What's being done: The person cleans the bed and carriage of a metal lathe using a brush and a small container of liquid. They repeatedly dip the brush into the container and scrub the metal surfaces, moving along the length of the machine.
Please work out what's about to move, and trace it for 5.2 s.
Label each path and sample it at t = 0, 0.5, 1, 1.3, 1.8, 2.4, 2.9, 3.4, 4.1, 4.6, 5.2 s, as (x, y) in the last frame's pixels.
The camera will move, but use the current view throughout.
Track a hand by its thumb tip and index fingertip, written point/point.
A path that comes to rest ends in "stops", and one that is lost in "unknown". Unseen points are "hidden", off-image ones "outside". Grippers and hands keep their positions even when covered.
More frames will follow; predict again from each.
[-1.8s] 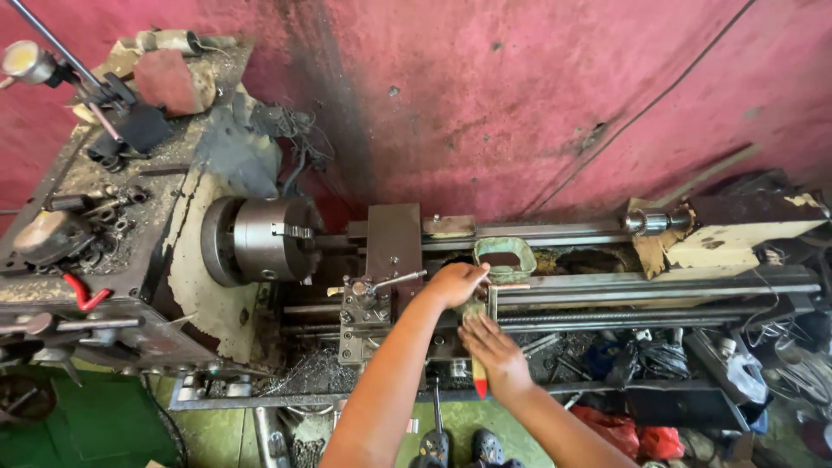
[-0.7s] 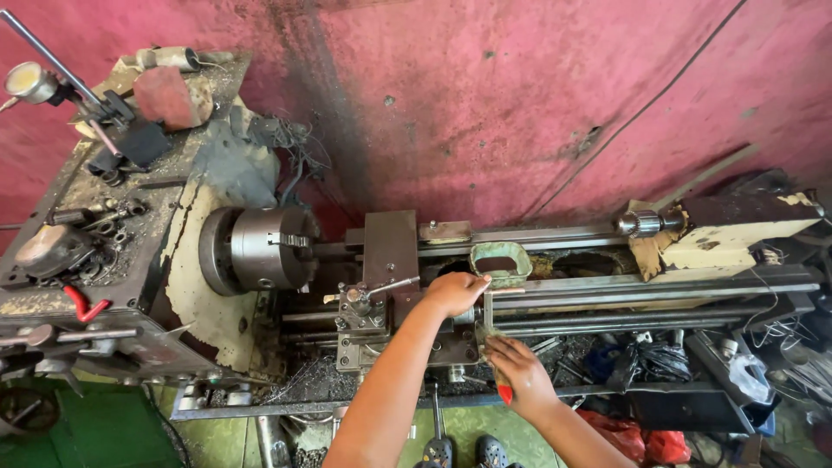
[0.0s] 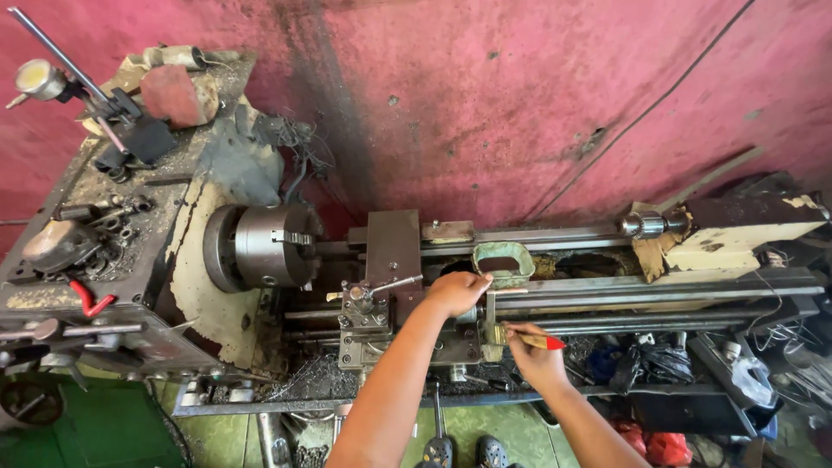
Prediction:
wooden paintbrush with red tip: (528, 339) (535, 333) (526, 356) (537, 348) (528, 347) (498, 358) (495, 361) (512, 373) (547, 352) (545, 348) (518, 351)
left hand: (494, 273)/(478, 301) (496, 285)/(489, 291) (495, 284)/(489, 292) (489, 283)/(489, 288) (494, 290)/(481, 288) (490, 286)/(483, 287) (495, 296)/(488, 297) (498, 333)/(487, 298) (500, 336)/(488, 295) (502, 308)/(476, 308) (493, 290)/(492, 297)
right hand: (508, 334)/(503, 328) (513, 332)/(514, 319) (507, 360)/(506, 349) (515, 348)/(511, 337) (506, 345)/(502, 333) (484, 364)/(477, 352) (482, 362)/(477, 351) (495, 373)/(492, 363) (531, 344)/(524, 343) (527, 340)/(523, 337) (500, 345)/(495, 337)

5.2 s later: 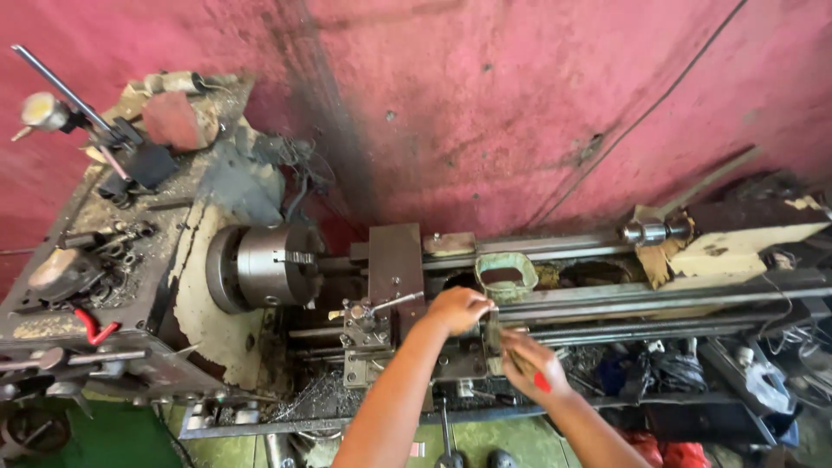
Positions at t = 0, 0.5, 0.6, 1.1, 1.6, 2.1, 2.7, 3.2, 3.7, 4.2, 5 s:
wooden paintbrush with red tip: (523, 361) (527, 352) (523, 355) (519, 363) (505, 372) (525, 352) (503, 322) (497, 366) (489, 375) (539, 352) (535, 369)
left hand: (494, 301)/(494, 308) (496, 302)/(487, 316) (492, 301)/(486, 316) (494, 294)/(488, 309) (498, 294)/(489, 304) (493, 298)/(494, 301) (487, 290)/(488, 295) (491, 292)/(488, 297) (490, 301)/(490, 297) (492, 311)/(493, 294) (497, 326)/(493, 294)
right hand: (504, 356)/(498, 348) (509, 345)/(505, 334) (510, 344)/(500, 334) (507, 354)/(500, 352) (499, 369)/(487, 362) (504, 353)/(500, 346) (485, 321)/(482, 317) (485, 367)/(476, 360) (479, 368)/(473, 359) (521, 346)/(519, 334) (519, 358)/(513, 348)

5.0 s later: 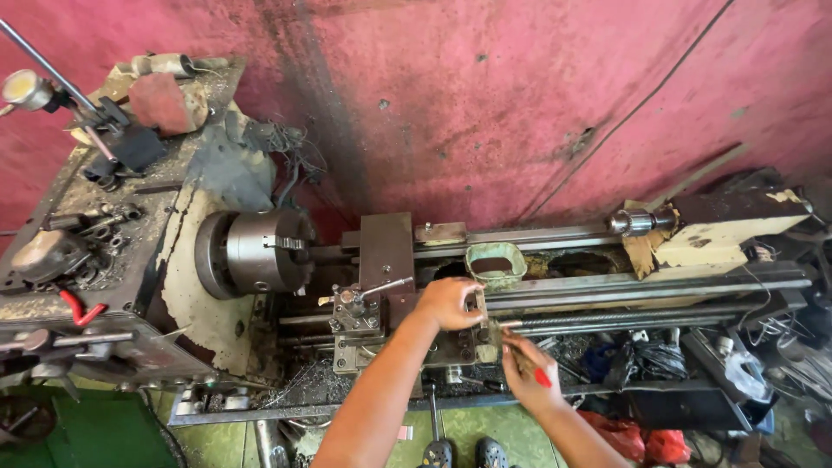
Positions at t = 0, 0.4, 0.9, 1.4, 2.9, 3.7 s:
wooden paintbrush with red tip: (523, 360) (523, 357) (543, 357) (530, 372) (480, 380) (530, 345)
left hand: (486, 317)/(483, 286) (485, 328)/(483, 287) (493, 344)/(488, 282) (494, 320)/(480, 309) (494, 320)/(491, 279) (489, 322)/(479, 300)
right hand: (507, 349)/(501, 339) (505, 349)/(502, 341) (524, 347)/(524, 340) (511, 361)/(509, 355) (469, 380)/(460, 363) (512, 334)/(507, 322)

